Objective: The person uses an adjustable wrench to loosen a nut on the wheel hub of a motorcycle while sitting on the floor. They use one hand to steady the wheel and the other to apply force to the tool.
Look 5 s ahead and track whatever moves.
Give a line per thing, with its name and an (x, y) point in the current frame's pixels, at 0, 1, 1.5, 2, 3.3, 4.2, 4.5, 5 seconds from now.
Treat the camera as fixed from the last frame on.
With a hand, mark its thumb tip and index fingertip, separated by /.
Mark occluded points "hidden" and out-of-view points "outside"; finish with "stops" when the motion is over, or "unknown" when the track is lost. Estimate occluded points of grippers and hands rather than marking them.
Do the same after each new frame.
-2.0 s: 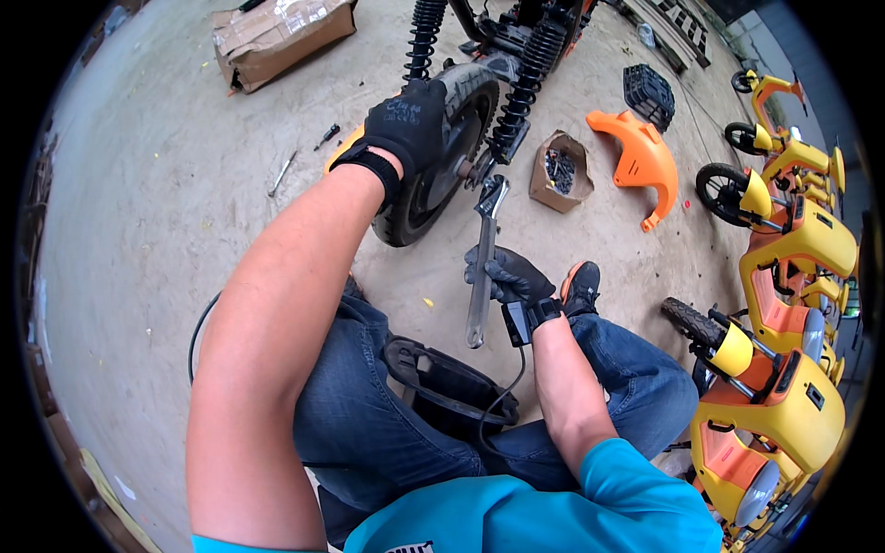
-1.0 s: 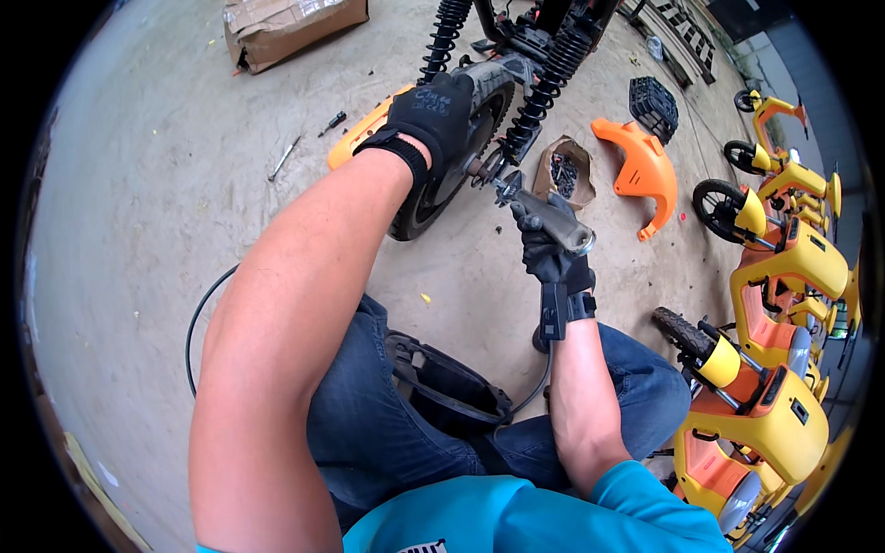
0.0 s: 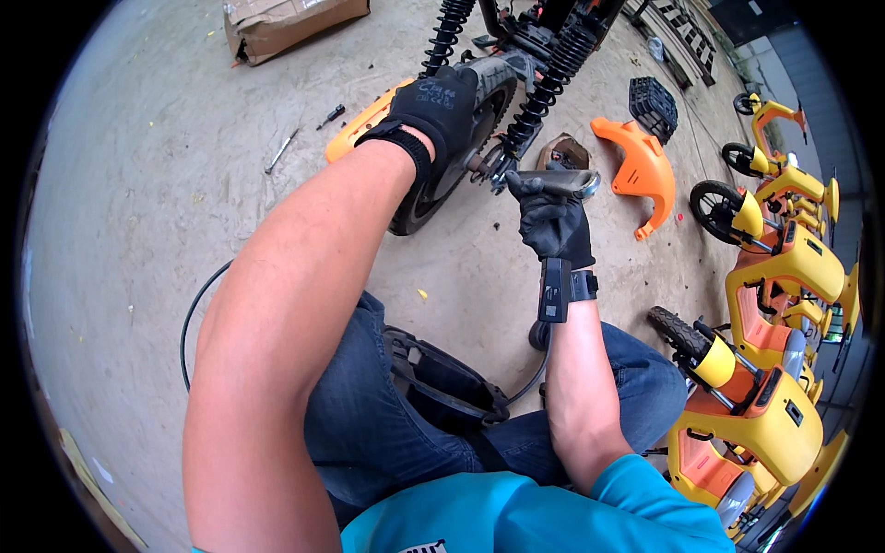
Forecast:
adjustable wrench: (545, 181) (476, 263) (462, 258) (537, 259) (522, 199) (456, 285) (496, 288) (511, 250)
right hand: (554, 165)/(523, 173) (469, 287)/(473, 282) (470, 245)/(455, 251) (547, 251)/(512, 254) (532, 176)/(507, 184) (450, 287)/(448, 296) (497, 286)/(480, 297) (516, 241)/(493, 252)

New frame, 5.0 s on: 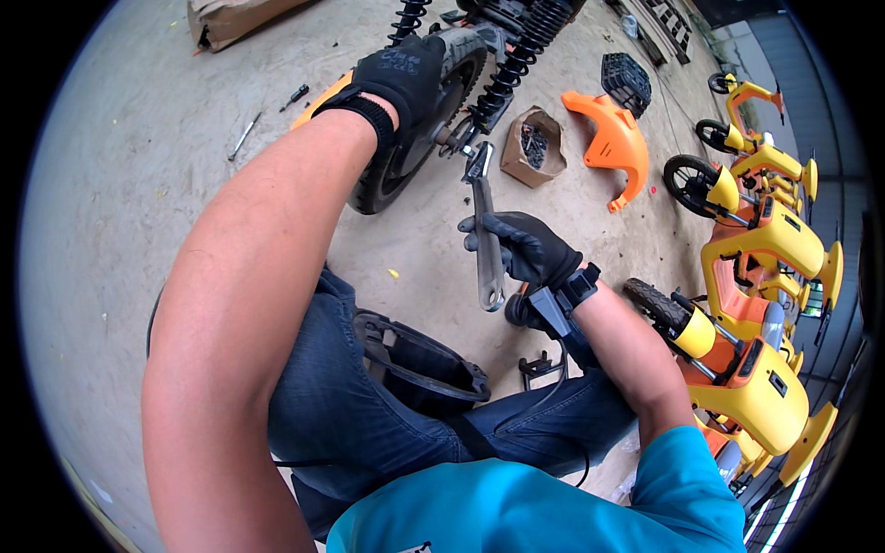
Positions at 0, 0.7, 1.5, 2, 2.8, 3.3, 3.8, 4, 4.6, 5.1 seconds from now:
adjustable wrench: (485, 224) (448, 220) (443, 222) (464, 232) (507, 176) (441, 221) (443, 269) stops
right hand: (491, 214)/(467, 227) (444, 220)/(434, 228) (425, 246)/(431, 238) (458, 232)/(438, 241) (505, 152)/(460, 164) (418, 247)/(420, 244) (442, 283)/(448, 285) (473, 187)/(457, 209) (468, 145)/(454, 158) (472, 145)/(456, 158)

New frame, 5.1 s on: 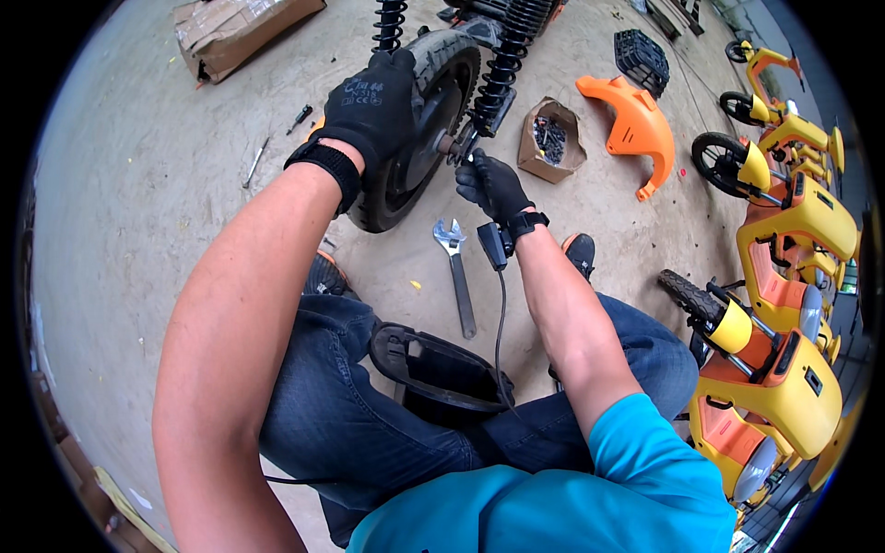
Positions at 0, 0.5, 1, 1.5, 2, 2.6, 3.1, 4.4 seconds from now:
adjustable wrench: (459, 278) (458, 274) (461, 272) (522, 241) (521, 213) (492, 190) (427, 221) (507, 245)
left hand: (408, 100)/(403, 63) (407, 100)/(403, 65) (413, 95)/(402, 59) (417, 85)/(409, 64) (422, 86)/(410, 66) (424, 86)/(411, 67) (425, 85)/(411, 64) (414, 89)/(409, 56)
right hand: (481, 149)/(466, 163) (453, 302)/(470, 291) (455, 273)/(455, 281) (555, 245)/(546, 252) (546, 199)/(539, 217) (523, 152)/(515, 177) (418, 254)/(426, 248) (535, 244)/(527, 266)

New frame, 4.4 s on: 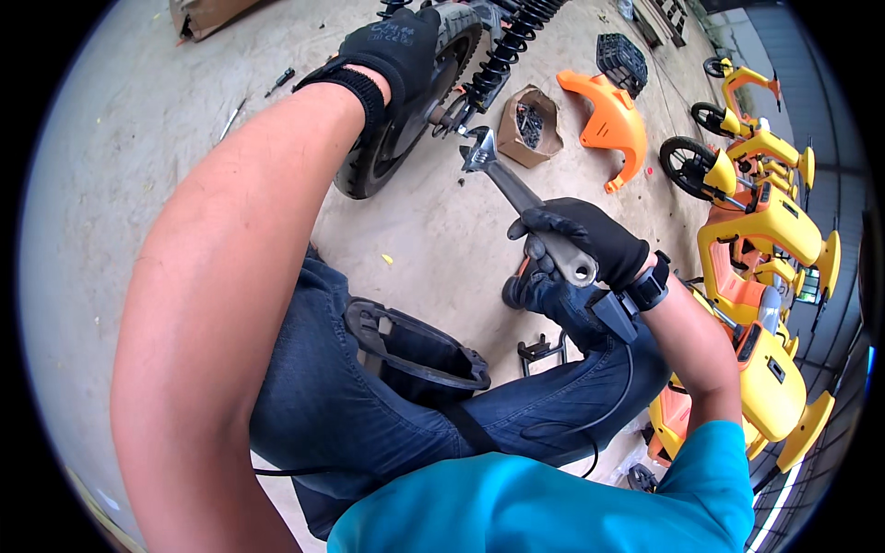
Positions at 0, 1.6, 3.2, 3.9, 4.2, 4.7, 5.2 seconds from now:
adjustable wrench: (527, 203) (438, 185) (515, 178) (511, 126) (432, 192) (433, 227) (514, 191)
right hand: (535, 213)/(523, 236) (417, 206)/(421, 200) (496, 143)/(470, 158) (486, 119)/(481, 119) (439, 156)/(431, 174) (429, 199)/(424, 215) (504, 140)/(470, 160)

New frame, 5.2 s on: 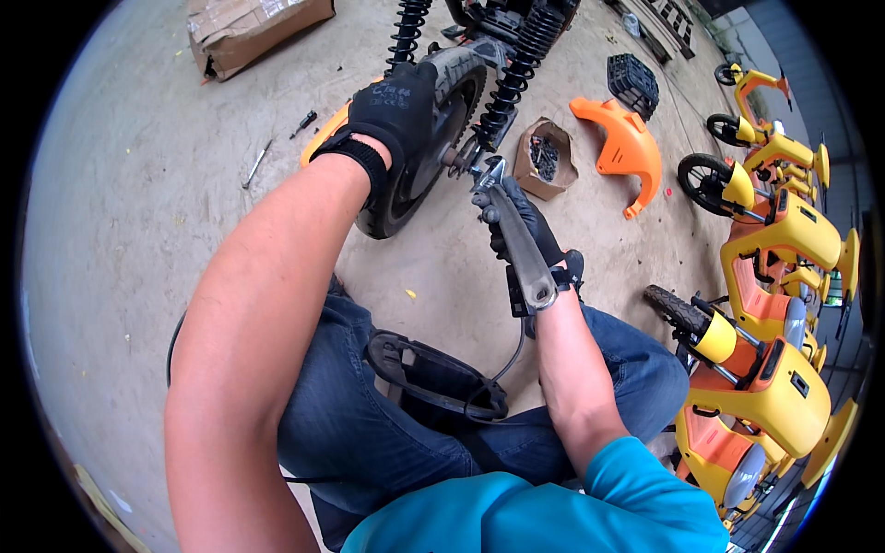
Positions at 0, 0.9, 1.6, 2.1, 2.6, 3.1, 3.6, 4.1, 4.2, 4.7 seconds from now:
adjustable wrench: (513, 231) (476, 209) (445, 289) (441, 300) stops
right hand: (510, 178)/(479, 200) (481, 167)/(467, 179) (438, 262)/(447, 272) (489, 160)/(465, 183) (479, 161)/(463, 177) (472, 164)/(463, 176) (476, 162)/(464, 179) stops

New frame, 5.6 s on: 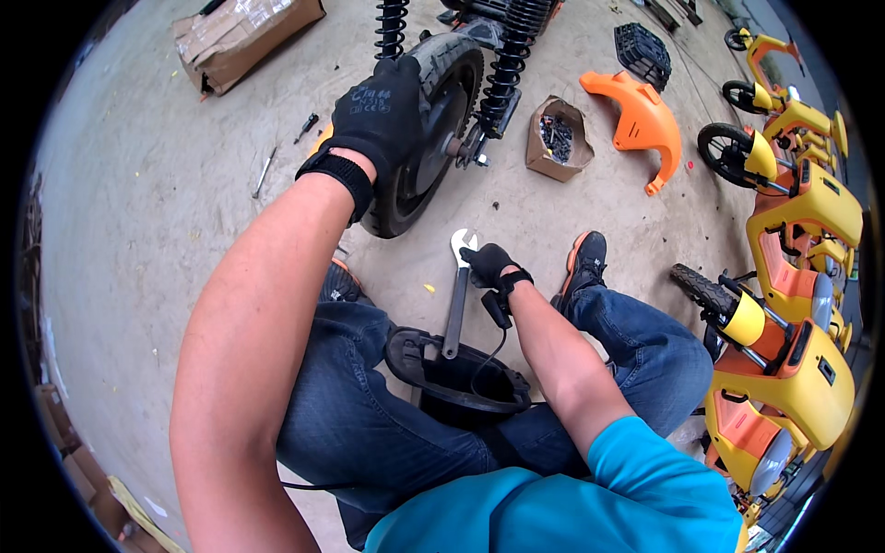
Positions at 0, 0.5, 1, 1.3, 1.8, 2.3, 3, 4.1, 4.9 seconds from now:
adjustable wrench: (458, 293) (457, 294) (457, 279) (493, 242) (524, 213) (509, 210) (454, 227) (470, 248) (461, 223)
left hand: (414, 105)/(409, 71) (412, 111)/(405, 77) (437, 98)/(411, 78) (418, 110)/(409, 75) (430, 106)/(411, 76) (427, 108)/(410, 74) (415, 112)/(405, 78) (409, 107)/(397, 76) (407, 109)/(395, 81)
right hand: (461, 249)/(475, 265) (450, 297)/(471, 294) (446, 269)/(453, 283) (481, 222)/(476, 245) (522, 189)/(505, 217) (503, 188)/(494, 214) (438, 236)/(450, 237) (462, 240)/(449, 249) (443, 233)/(449, 233)

